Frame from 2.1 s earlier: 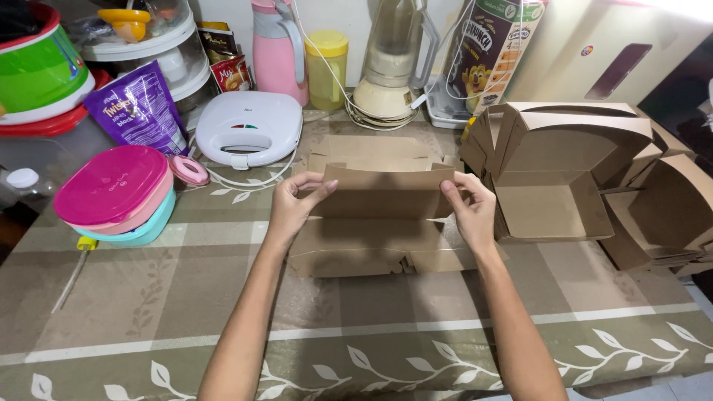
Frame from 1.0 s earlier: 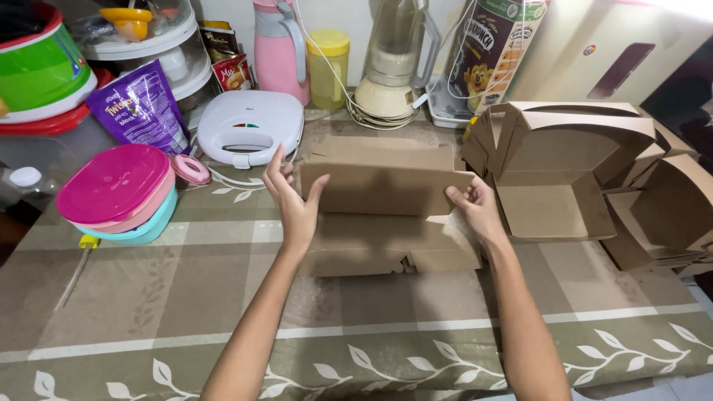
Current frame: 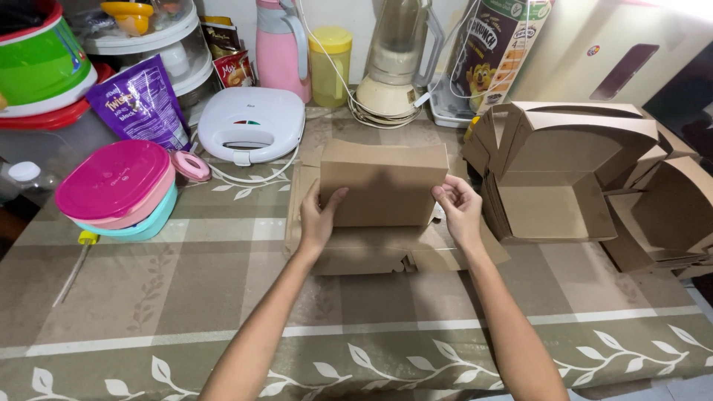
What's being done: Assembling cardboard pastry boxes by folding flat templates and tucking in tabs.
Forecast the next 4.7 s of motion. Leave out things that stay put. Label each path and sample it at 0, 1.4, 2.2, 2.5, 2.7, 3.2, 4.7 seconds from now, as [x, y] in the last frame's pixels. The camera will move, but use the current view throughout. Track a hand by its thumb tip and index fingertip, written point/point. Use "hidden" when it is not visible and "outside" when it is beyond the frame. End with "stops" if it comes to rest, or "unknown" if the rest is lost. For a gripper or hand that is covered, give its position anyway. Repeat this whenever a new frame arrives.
brown cardboard pastry box template: [382, 187] [398, 171] [415, 136] [408, 140] [387, 148] [383, 151] [398, 154]
left hand: [348, 183]/[339, 170] [349, 196]/[345, 189] [360, 193]/[329, 155] [350, 191]/[346, 195] [344, 187]/[338, 198] [342, 185]/[337, 197] [361, 195]/[316, 152]
right hand: [434, 189]/[440, 178] [441, 189]/[449, 187] [452, 178]/[453, 185] [451, 178]/[452, 177] [458, 176]/[475, 165] [432, 188]/[440, 179] [452, 182]/[457, 195]

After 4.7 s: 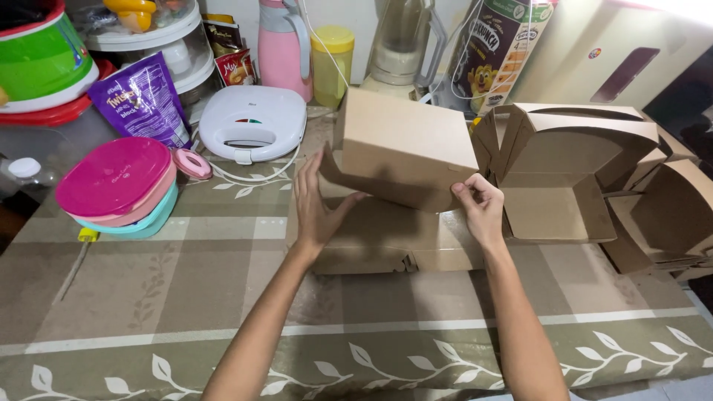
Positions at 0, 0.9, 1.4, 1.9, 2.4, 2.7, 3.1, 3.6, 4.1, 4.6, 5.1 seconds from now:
brown cardboard pastry box template: [401, 154] [403, 154] [381, 170] [388, 178] [403, 186] [395, 185] [397, 174] [393, 169] [415, 149] [375, 146] [387, 148]
left hand: [364, 194]/[320, 150] [346, 188]/[353, 196] [333, 175]/[341, 175] [340, 180]/[339, 174] [356, 183]/[348, 172] [344, 186]/[350, 177] [352, 190]/[352, 185] [348, 188]/[348, 181] [364, 189]/[345, 162] [339, 184]/[345, 185] [341, 185]/[349, 186]
right hand: [454, 182]/[459, 195] [465, 176]/[476, 176] [450, 182]/[454, 171] [430, 194]/[424, 206] [460, 179]/[461, 183] [447, 182]/[451, 184] [443, 188]/[447, 191] [435, 196]/[438, 200] [453, 184]/[457, 199] [445, 185]/[468, 167] [438, 188]/[436, 177]

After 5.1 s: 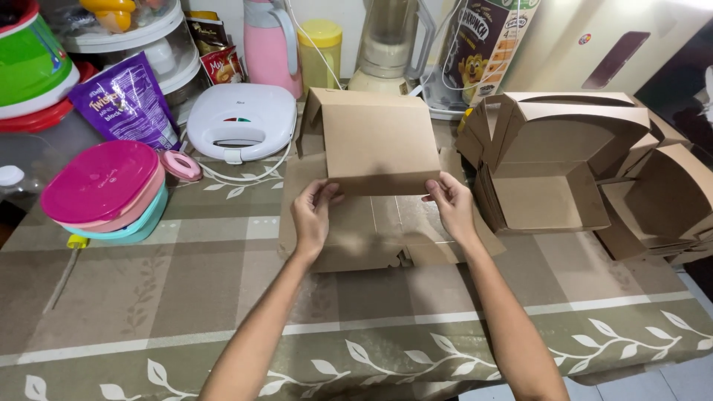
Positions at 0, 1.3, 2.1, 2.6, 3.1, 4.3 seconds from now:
brown cardboard pastry box template: [375, 143] [366, 171] [364, 171] [372, 164] [365, 164] [375, 190]
left hand: [331, 182]/[339, 183] [337, 187]/[298, 149] [303, 133]/[308, 133] [314, 125]/[314, 139] [307, 147]/[316, 161] [328, 128]/[302, 105]
right hand: [429, 181]/[427, 170] [353, 241]/[360, 234] [403, 144]/[418, 128] [421, 125]/[417, 138] [418, 134]/[435, 125] [420, 147]/[422, 140]

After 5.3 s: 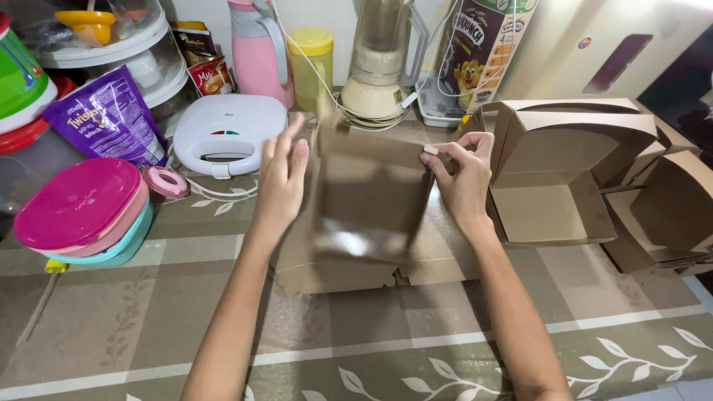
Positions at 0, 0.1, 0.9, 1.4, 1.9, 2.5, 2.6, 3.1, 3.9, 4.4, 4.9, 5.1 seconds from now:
brown cardboard pastry box template: [371, 187] [371, 162] [360, 171] [359, 190] [353, 190] [353, 178] [354, 178] [355, 179] [348, 179] [347, 177] stops
left hand: [303, 141]/[307, 121] [327, 150]/[324, 129] [365, 218]/[373, 198] [357, 199]/[361, 184] [346, 193]/[352, 182] [348, 190]/[350, 178] [348, 189]/[351, 178] [353, 191]/[353, 178] [359, 193]/[358, 179] [352, 198]/[351, 180] [354, 204]/[357, 190] [362, 208]/[365, 195]
right hand: [425, 156]/[431, 148] [426, 158]/[432, 148] [414, 189]/[408, 186] [384, 184]/[405, 158] [380, 185]/[371, 179] [382, 187]/[370, 187] [383, 187]/[369, 186] [381, 187]/[368, 186] [374, 194]/[366, 195] [366, 195]/[377, 171] [367, 193]/[368, 178] [373, 184]/[372, 179]

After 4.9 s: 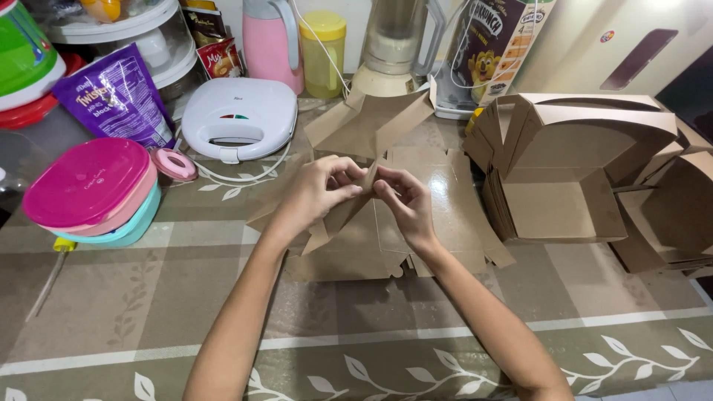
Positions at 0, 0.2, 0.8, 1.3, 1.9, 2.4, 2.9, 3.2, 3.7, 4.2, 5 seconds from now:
brown cardboard pastry box template: [351, 165] [352, 165] [353, 177] [350, 150] [349, 161] [351, 161] [349, 162] [347, 161] [343, 161] stops
left hand: [363, 193]/[366, 179] [371, 197]/[374, 184] [379, 193]/[377, 182] [376, 165]/[374, 157] [397, 178]/[381, 171] [392, 182]/[379, 164] [399, 190]/[383, 166] [397, 191]/[387, 170] [381, 193]/[376, 194] [373, 202]/[372, 197] [369, 198]/[365, 184]
right hand: [377, 183]/[378, 167] [383, 173]/[381, 168] [399, 167]/[407, 157] [382, 211]/[382, 207] [413, 187]/[430, 183] [415, 183]/[434, 188] [413, 185]/[432, 190] [406, 190]/[426, 189] [405, 192]/[415, 194] [396, 202]/[404, 206] [400, 200]/[402, 185]

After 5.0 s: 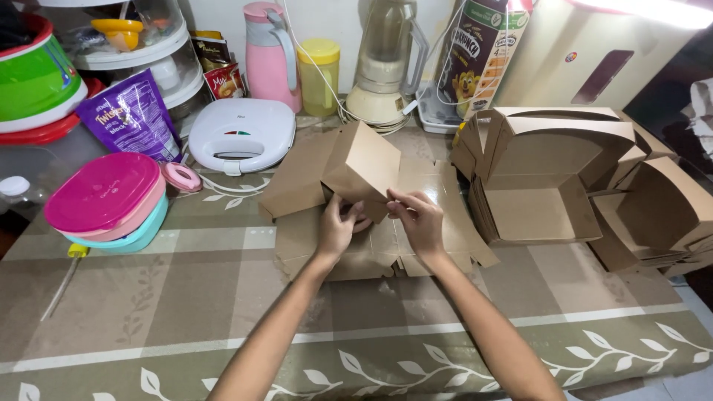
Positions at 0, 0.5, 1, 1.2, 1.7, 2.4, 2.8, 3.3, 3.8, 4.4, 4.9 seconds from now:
brown cardboard pastry box template: [334, 173] [331, 172] [344, 172] [363, 159] [372, 167] [341, 201] [334, 195] stops
left hand: [361, 203]/[358, 191] [368, 208]/[360, 194] [371, 213]/[373, 205] [371, 215]/[373, 216] [374, 257]/[382, 244] [401, 220]/[394, 206] [395, 196]/[387, 190] [394, 190]/[391, 183] [393, 194]/[391, 189] [394, 200]/[386, 200] [386, 206]/[380, 203]
right hand: [390, 204]/[391, 190] [382, 211]/[392, 187] [425, 178]/[416, 177] [433, 182]/[436, 192] [438, 194]/[428, 160] [424, 189]/[432, 154] [414, 183]/[402, 195] [412, 188]/[416, 191] [408, 190]/[411, 194] [405, 192]/[405, 192] [395, 208]/[398, 202]

